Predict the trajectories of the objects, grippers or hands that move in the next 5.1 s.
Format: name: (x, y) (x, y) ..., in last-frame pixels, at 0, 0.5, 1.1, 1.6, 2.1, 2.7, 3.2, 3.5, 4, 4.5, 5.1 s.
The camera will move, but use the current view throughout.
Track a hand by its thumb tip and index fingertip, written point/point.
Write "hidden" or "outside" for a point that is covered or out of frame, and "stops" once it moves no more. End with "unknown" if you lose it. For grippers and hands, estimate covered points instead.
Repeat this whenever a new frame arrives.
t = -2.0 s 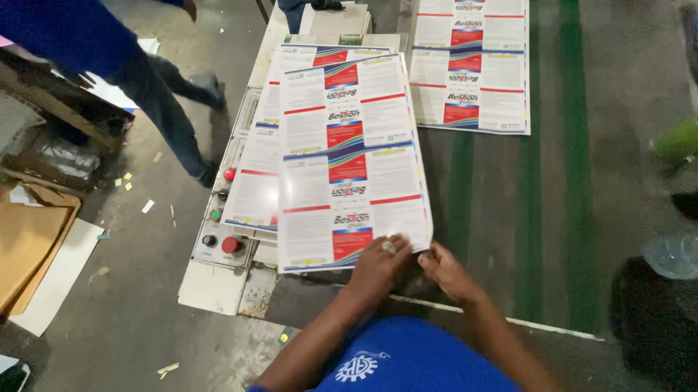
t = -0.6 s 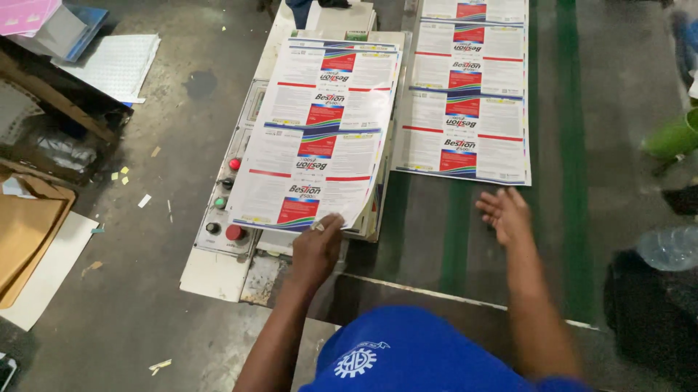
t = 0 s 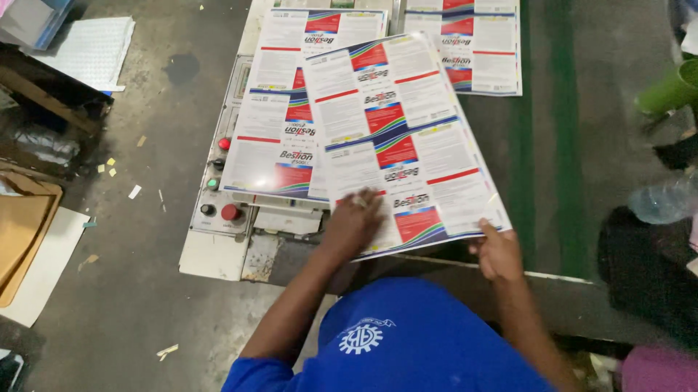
printed Bestion label sheet: (390, 136) (470, 154) (461, 84) (420, 54) (420, 54) hidden hidden hidden hidden hidden hidden
printed Bestion label sheet: (299, 96) (299, 96) (306, 112) (333, 172) (442, 188) (449, 142) (461, 102) (461, 102) (461, 102) hidden hidden
printed Bestion label sheet: hidden hidden hidden (222, 129) (222, 129) (288, 139) (358, 186) (405, 189) (469, 203) (456, 155) (455, 122)
printed Bestion label sheet: hidden hidden hidden hidden hidden hidden (282, 128) (282, 128) (314, 121) (324, 153) (359, 183)
left hand: (382, 219)/(378, 200) (338, 213)/(333, 191) (327, 208)/(327, 197) (400, 277)/(400, 259) (319, 228)/(309, 195) (311, 207)/(311, 203) (408, 268)/(415, 251) (363, 218)/(361, 200) (319, 210)/(322, 194) (340, 230)/(340, 219) (407, 267)/(405, 245)
right hand: (482, 221)/(480, 214) (529, 252)/(530, 247) (515, 171)/(509, 165) (420, 249)/(415, 244) (516, 287)/(522, 277) (498, 209)/(498, 204) (424, 262)/(416, 244) (480, 261)/(478, 251) (516, 303)/(514, 294) (492, 235)/(487, 230) (445, 262)/(439, 254)

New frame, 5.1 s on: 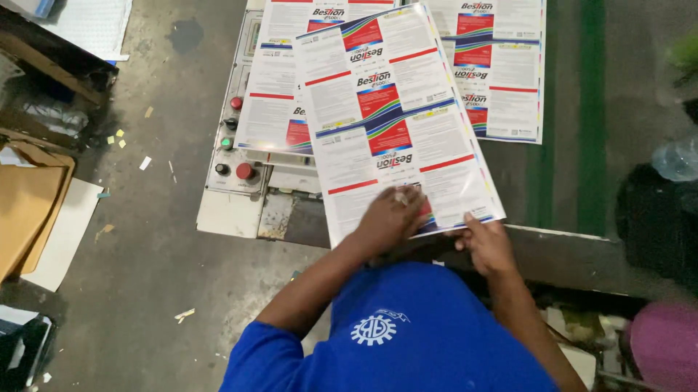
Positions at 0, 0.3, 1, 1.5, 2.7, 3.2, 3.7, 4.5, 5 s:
printed Bestion label sheet: (383, 118) (454, 133) (476, 139) (480, 85) (480, 85) hidden hidden hidden hidden
printed Bestion label sheet: (284, 49) (284, 49) (343, 77) (359, 100) (484, 161) (474, 117) (485, 53) (485, 53) hidden
printed Bestion label sheet: hidden hidden hidden (275, 55) (340, 68) (348, 85) (382, 128) (489, 158) (471, 141)
printed Bestion label sheet: hidden hidden hidden hidden hidden hidden (287, 50) (330, 57) (341, 87)
left hand: (425, 221)/(423, 199) (360, 175)/(340, 142) (353, 185)/(356, 175) (393, 209)/(394, 194) (351, 162)/(350, 152) (366, 183)/(365, 176) (441, 244)/(443, 223) (339, 162)/(337, 147) (359, 183)/(357, 179)
right hand: (461, 219)/(456, 212) (527, 239)/(525, 233) (519, 251)/(515, 243) (498, 226)/(499, 214) (538, 274)/(538, 265) (517, 215)/(516, 208) (448, 235)/(445, 221) (543, 272)/(545, 263) (516, 247)/(516, 239)

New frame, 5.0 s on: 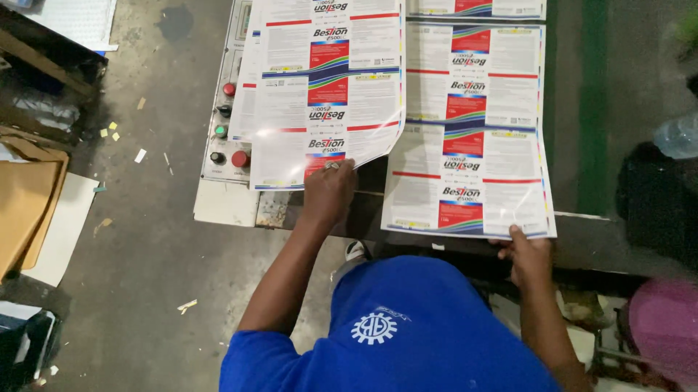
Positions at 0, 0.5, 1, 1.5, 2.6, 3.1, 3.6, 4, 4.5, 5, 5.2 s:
printed Bestion label sheet: (465, 124) (478, 43) (478, 43) (478, 43) hidden hidden hidden hidden hidden hidden hidden
printed Bestion label sheet: (328, 73) (349, 99) (417, 129) (479, 147) (537, 33) (537, 33) (537, 33) hidden hidden hidden hidden
printed Bestion label sheet: hidden (273, 48) (273, 48) (315, 47) (450, 78) (550, 110) (503, 128) (470, 120) (459, 73) outside outside
printed Bestion label sheet: hidden hidden hidden hidden (327, 55) (327, 55) (327, 55) (320, 55) (321, 67) (388, 77) (425, 71)
left hand: (352, 172)/(351, 168) (391, 202)/(395, 186) (369, 155)/(359, 129) (324, 149)/(324, 139) (420, 193)/(426, 179) (409, 191)/(406, 173) (353, 166)/(349, 146) (337, 155)/(336, 143) (347, 152)/(347, 138) (431, 204)/(430, 181) (371, 162)/(369, 144)
right hand: (513, 229)/(512, 221) (477, 215)/(473, 205) (507, 220)/(503, 214) (533, 255)/(534, 247) (477, 205)/(472, 191) (543, 187)/(540, 179) (547, 232)/(547, 222) (527, 238)/(525, 229) (518, 181)/(512, 180) (448, 188)/(439, 181) (500, 182)/(500, 173)

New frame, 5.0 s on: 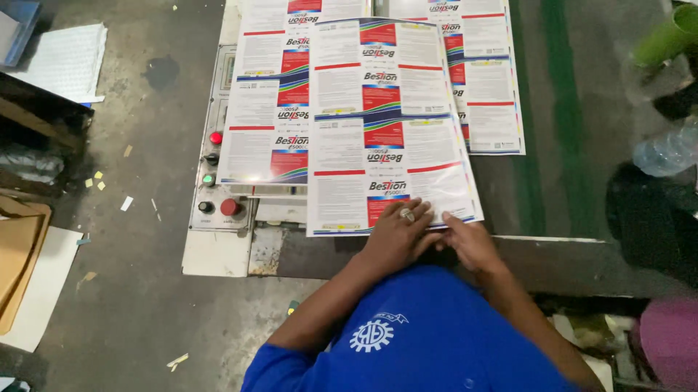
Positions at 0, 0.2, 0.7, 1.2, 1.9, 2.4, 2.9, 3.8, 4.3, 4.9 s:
printed Bestion label sheet: (382, 118) (415, 110) (466, 145) (454, 143) (437, 26) (437, 26) (437, 26) hidden hidden hidden
printed Bestion label sheet: (293, 78) (293, 78) (301, 84) (319, 99) (350, 136) (419, 144) (457, 161) (429, 60) stops
printed Bestion label sheet: hidden hidden hidden hidden (282, 91) (282, 91) (299, 96) (314, 124) (379, 134) (454, 151)
printed Bestion label sheet: hidden hidden hidden hidden hidden hidden hidden (175, 106) (175, 106) (241, 88)
left hand: (431, 234)/(429, 212) (370, 196)/(367, 179) (322, 187)/(319, 169) (338, 188)/(337, 182) (427, 231)/(424, 212) (341, 202)/(309, 169) (312, 178)/(310, 169) (363, 214)/(369, 196) (364, 194)/(356, 172) (315, 172)/(315, 171)
right hand: (446, 217)/(436, 210) (496, 209)/(494, 200) (533, 244)/(530, 236) (513, 243)/(510, 235) (443, 224)/(435, 216) (513, 230)/(513, 221) (524, 257)/(522, 251) (468, 214)/(460, 209) (482, 208)/(479, 201) (534, 244)/(531, 238)

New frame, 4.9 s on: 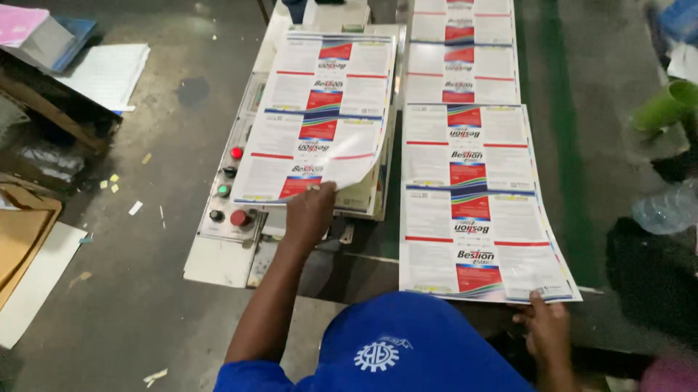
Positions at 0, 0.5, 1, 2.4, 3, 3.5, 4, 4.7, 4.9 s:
printed Bestion label sheet: (469, 191) (456, 153) (427, 95) (427, 95) hidden hidden hidden hidden hidden
printed Bestion label sheet: (322, 113) (348, 117) (291, 130) (447, 168) (421, 107) (421, 107) (421, 107) (421, 107) hidden
printed Bestion label sheet: hidden hidden (269, 106) (329, 125) (349, 156) (407, 163) (443, 183) (442, 151) (443, 122)
printed Bestion label sheet: hidden hidden hidden hidden (269, 121) (269, 121) (269, 121) (308, 118) (305, 121)
left hand: (332, 196)/(331, 196) (356, 210)/(355, 205) (401, 240)/(404, 223) (350, 211)/(351, 208) (423, 253)/(422, 239) (360, 210)/(357, 192) (338, 210)/(334, 192) (336, 215)/(335, 206) (332, 218)/(333, 211)
right hand: (535, 292)/(532, 285) (502, 248)/(497, 243) (456, 250)/(452, 239) (512, 259)/(507, 254) (448, 262)/(442, 247) (505, 260)/(502, 256) (525, 290)/(523, 283) (512, 246)/(510, 240) (511, 201)/(507, 196)

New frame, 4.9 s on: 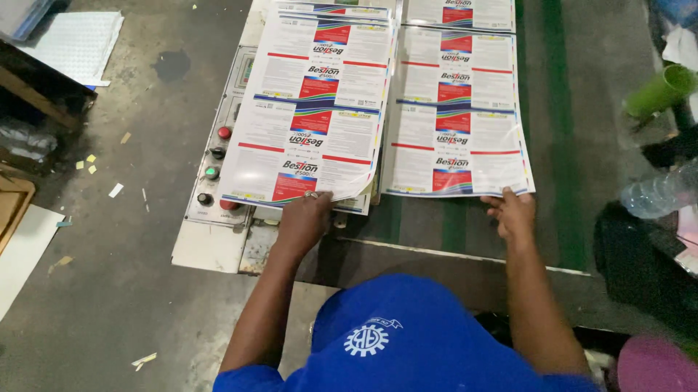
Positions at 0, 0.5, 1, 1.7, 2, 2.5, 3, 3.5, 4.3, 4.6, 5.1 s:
printed Bestion label sheet: (454, 107) (450, 42) (450, 42) (450, 42) hidden hidden hidden hidden hidden hidden hidden
printed Bestion label sheet: (314, 105) (309, 108) (355, 147) (463, 147) (454, 130) (467, 54) (467, 54) (467, 54) hidden hidden hidden
printed Bestion label sheet: hidden (293, 109) (293, 109) (293, 109) (316, 115) (310, 115) (388, 123) (455, 143) (454, 85) (454, 59) (454, 59)
printed Bestion label sheet: hidden hidden hidden hidden hidden (346, 175) (346, 175) (314, 104) (320, 118) (323, 117) (387, 109)
left hand: (328, 205)/(329, 198) (342, 206)/(346, 192) (414, 247)/(419, 226) (340, 220)/(326, 184) (337, 221)/(332, 196) (308, 191)/(304, 178) (414, 241)/(409, 214) (331, 211)/(330, 193) (340, 207)/(343, 193) (353, 202)/(355, 189) (428, 231)/(427, 205)
right hand: (507, 187)/(502, 182) (471, 218)/(475, 208) (420, 246)/(416, 249) (509, 239)/(507, 231) (499, 211)/(496, 202) (495, 163)/(496, 160) (442, 214)/(435, 206) (509, 234)/(507, 227) (502, 171)/(494, 169) (492, 145)/(482, 151) (449, 213)/(443, 203)

